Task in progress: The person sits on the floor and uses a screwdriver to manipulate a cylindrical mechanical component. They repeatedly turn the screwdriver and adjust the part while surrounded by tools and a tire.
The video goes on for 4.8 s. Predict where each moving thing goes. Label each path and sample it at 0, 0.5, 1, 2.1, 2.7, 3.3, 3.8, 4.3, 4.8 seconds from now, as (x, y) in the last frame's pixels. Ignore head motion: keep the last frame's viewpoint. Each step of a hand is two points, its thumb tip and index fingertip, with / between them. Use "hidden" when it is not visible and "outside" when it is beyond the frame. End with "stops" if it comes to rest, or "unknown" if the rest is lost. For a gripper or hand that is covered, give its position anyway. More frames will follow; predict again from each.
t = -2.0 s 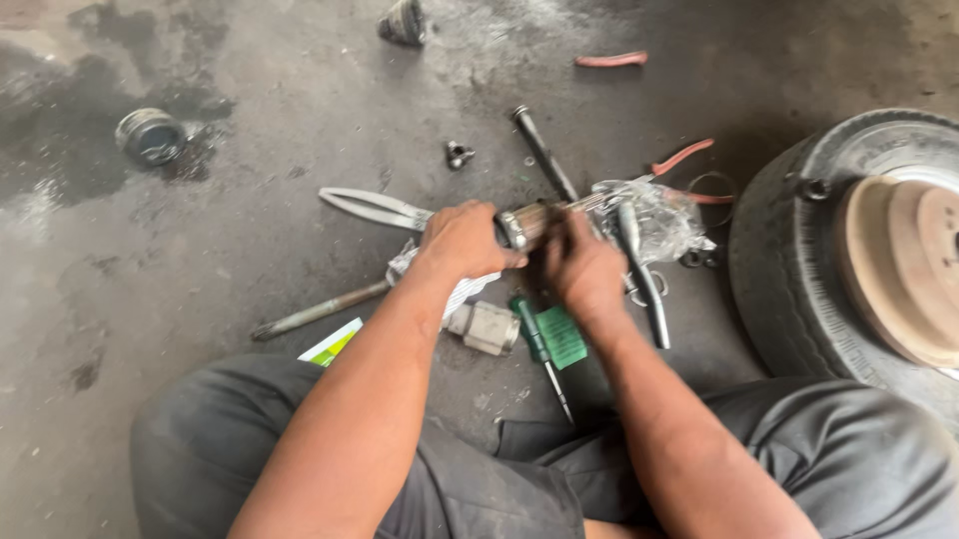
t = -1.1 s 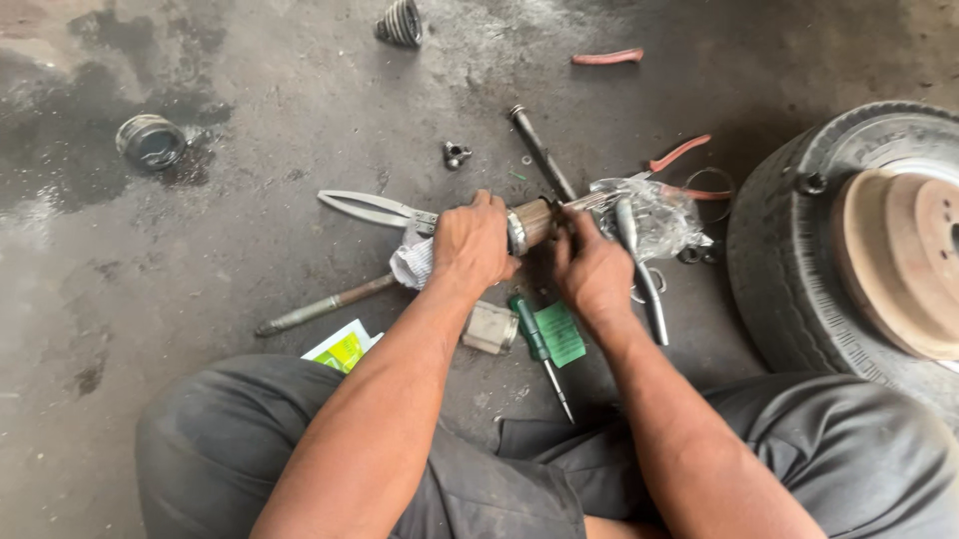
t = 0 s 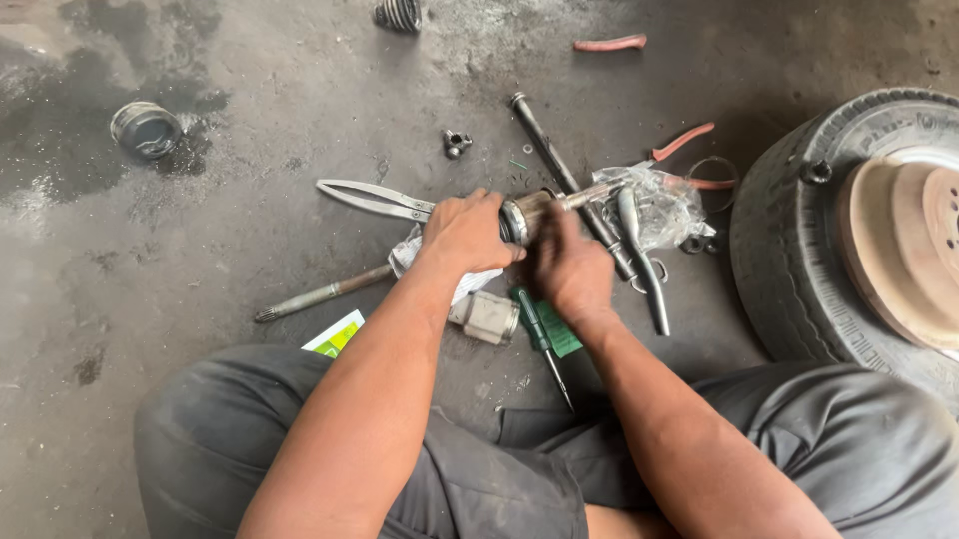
flat dark metal scraping tool: hidden hidden (553, 203) (562, 209) (547, 219) (533, 229) stops
left hand: (521, 258)/(493, 210) (523, 253)/(496, 205) (505, 259)/(493, 195) (504, 259)/(495, 200) (505, 253)/(503, 198) stops
right hand: (544, 230)/(551, 204) (541, 242)/(538, 205) (553, 224)/(551, 201) (562, 214)/(562, 204) (547, 225)/(546, 217) (530, 241)/(534, 221) (539, 238)/(540, 217) (535, 243)/(537, 224) (545, 249)/(544, 226)

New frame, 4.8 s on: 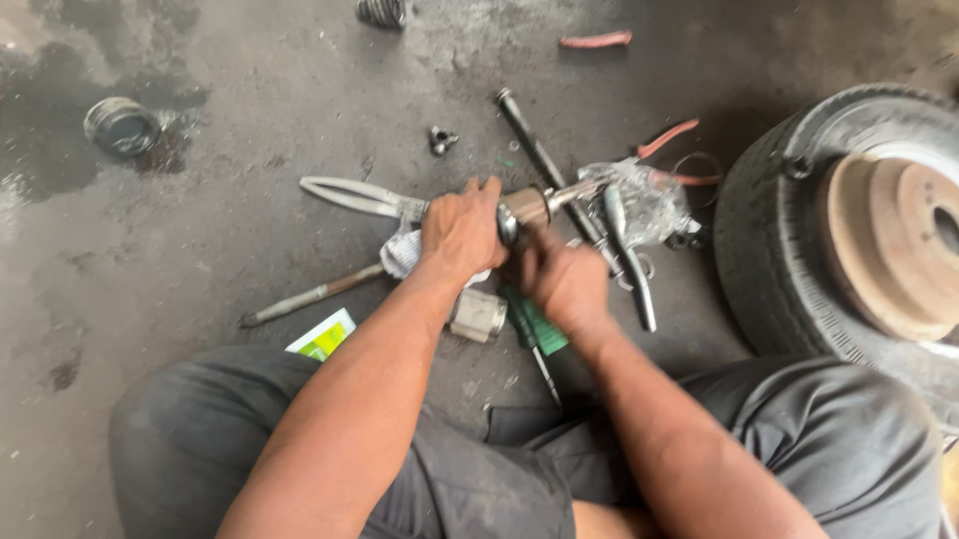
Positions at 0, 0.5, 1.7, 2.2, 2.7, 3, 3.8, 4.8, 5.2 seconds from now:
flat dark metal scraping tool: (522, 229) (523, 232) (521, 230) (521, 226) hidden hidden hidden (570, 203) (569, 201)
right hand: (531, 248)/(529, 226) (526, 246)/(531, 230) (525, 239)/(530, 231) (528, 236)/(535, 226) (537, 229)/(543, 226) (548, 222)/(554, 217) (535, 216)/(540, 213) (558, 203)/(579, 191) (558, 199)/(576, 188)

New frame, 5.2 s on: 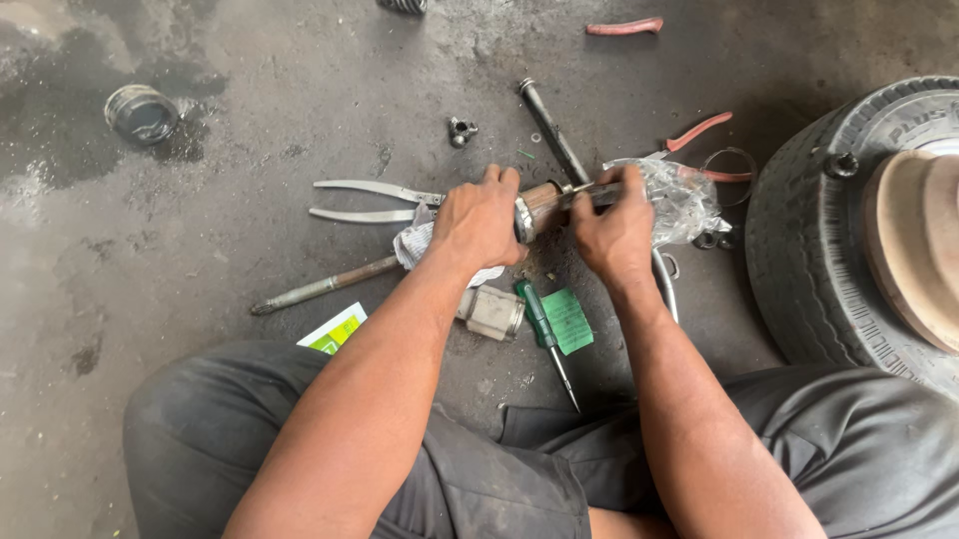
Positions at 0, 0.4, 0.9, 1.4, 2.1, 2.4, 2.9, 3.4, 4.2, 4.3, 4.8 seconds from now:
flat dark metal scraping tool: (595, 196) (581, 198) (579, 199) (587, 202) (603, 202) (604, 205) (585, 211) (587, 209) (583, 216) (611, 204) (605, 205)
right hand: (584, 193)/(602, 183) (563, 203)/(584, 187) (569, 202)/(587, 185) (573, 202)/(594, 189) (584, 195)/(604, 186) (586, 201)/(605, 195) (569, 207)/(588, 197) (568, 210)/(586, 200) (565, 216)/(586, 208) (586, 196)/(606, 192) (585, 199)/(607, 192)

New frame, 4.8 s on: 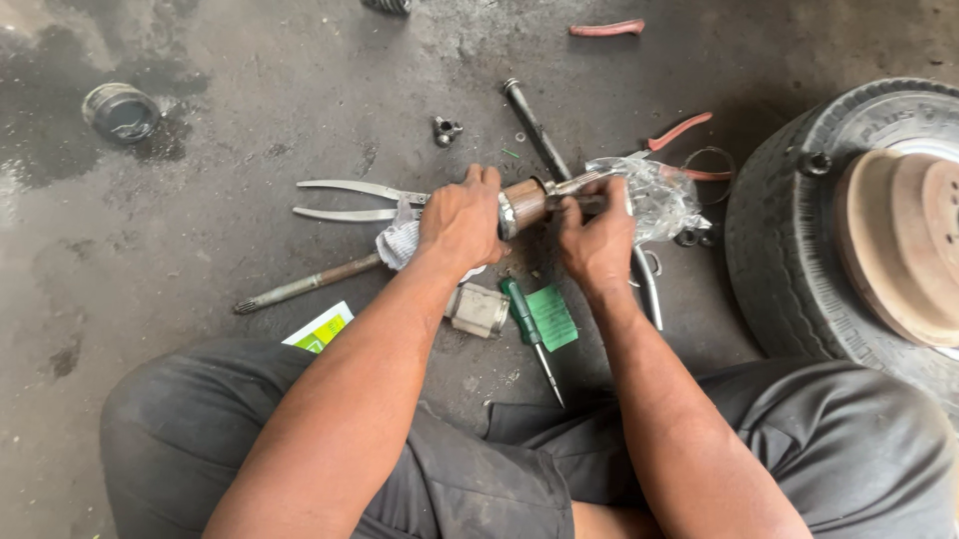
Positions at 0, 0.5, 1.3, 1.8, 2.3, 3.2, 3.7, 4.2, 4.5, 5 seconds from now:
flat dark metal scraping tool: (587, 204) (590, 199) (582, 194) (584, 189) (582, 189) (568, 208) (583, 199) (580, 204) stops
left hand: (500, 255)/(484, 187) (503, 254)/(487, 185) (503, 262)/(487, 191) (505, 257)/(486, 192) (510, 262)/(484, 191) (508, 258)/(494, 195) (506, 266)/(483, 198) (502, 263)/(476, 208) stops
right hand: (567, 198)/(589, 190) (570, 191)/(593, 185) (567, 192)/(585, 182) (565, 184)/(587, 173) (564, 183)/(583, 173) (551, 214)/(566, 200) (566, 195)/(588, 183) (559, 203)/(580, 191) (564, 202)/(588, 191) (556, 209)/(578, 199)

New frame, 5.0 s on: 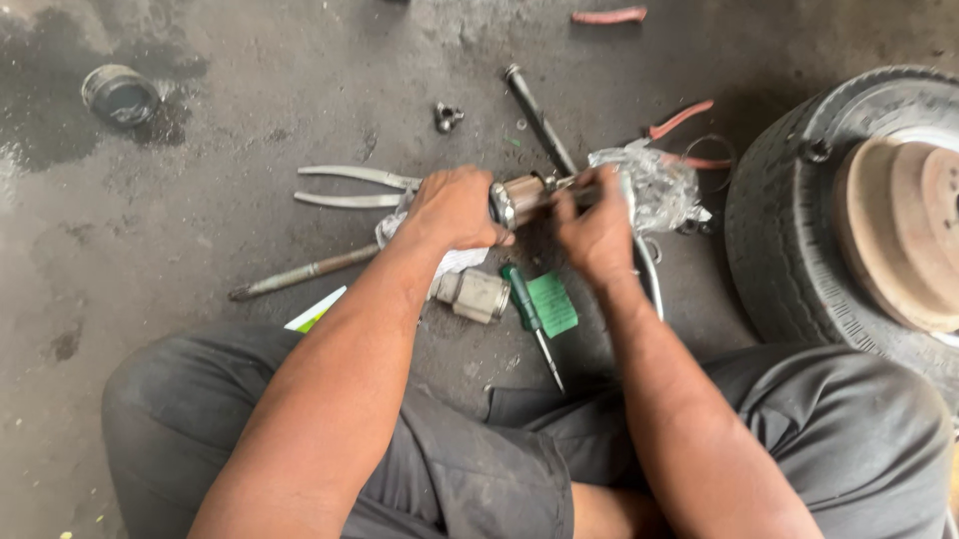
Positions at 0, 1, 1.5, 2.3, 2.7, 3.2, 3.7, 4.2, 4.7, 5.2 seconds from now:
flat dark metal scraping tool: (580, 195) (560, 205) (551, 206) (551, 188) (531, 176) (539, 197) (513, 209) hidden hidden hidden
right hand: (557, 196)/(579, 186) (542, 203)/(564, 194) (536, 206)/(557, 194) (540, 187)/(553, 170) (521, 171)/(530, 163) (529, 205)/(537, 182) (511, 223)/(517, 206) (517, 222)/(524, 202) stops

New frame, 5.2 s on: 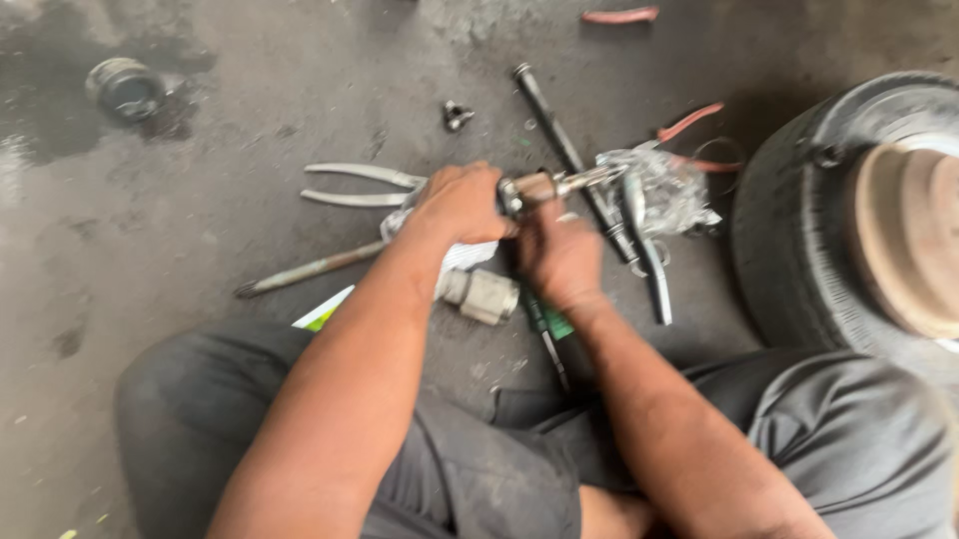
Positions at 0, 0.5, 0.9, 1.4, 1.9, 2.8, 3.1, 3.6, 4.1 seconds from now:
flat dark metal scraping tool: hidden hidden (554, 192) hidden hidden (552, 187) (544, 192) (530, 200) (517, 209)
right hand: (527, 225)/(535, 201) (518, 213)/(523, 198) (546, 189)/(550, 178) (533, 199)/(534, 180) (527, 210)/(530, 196) (546, 187)/(547, 170) (525, 204)/(522, 184) (520, 212)/(522, 184) (516, 224)/(522, 200)

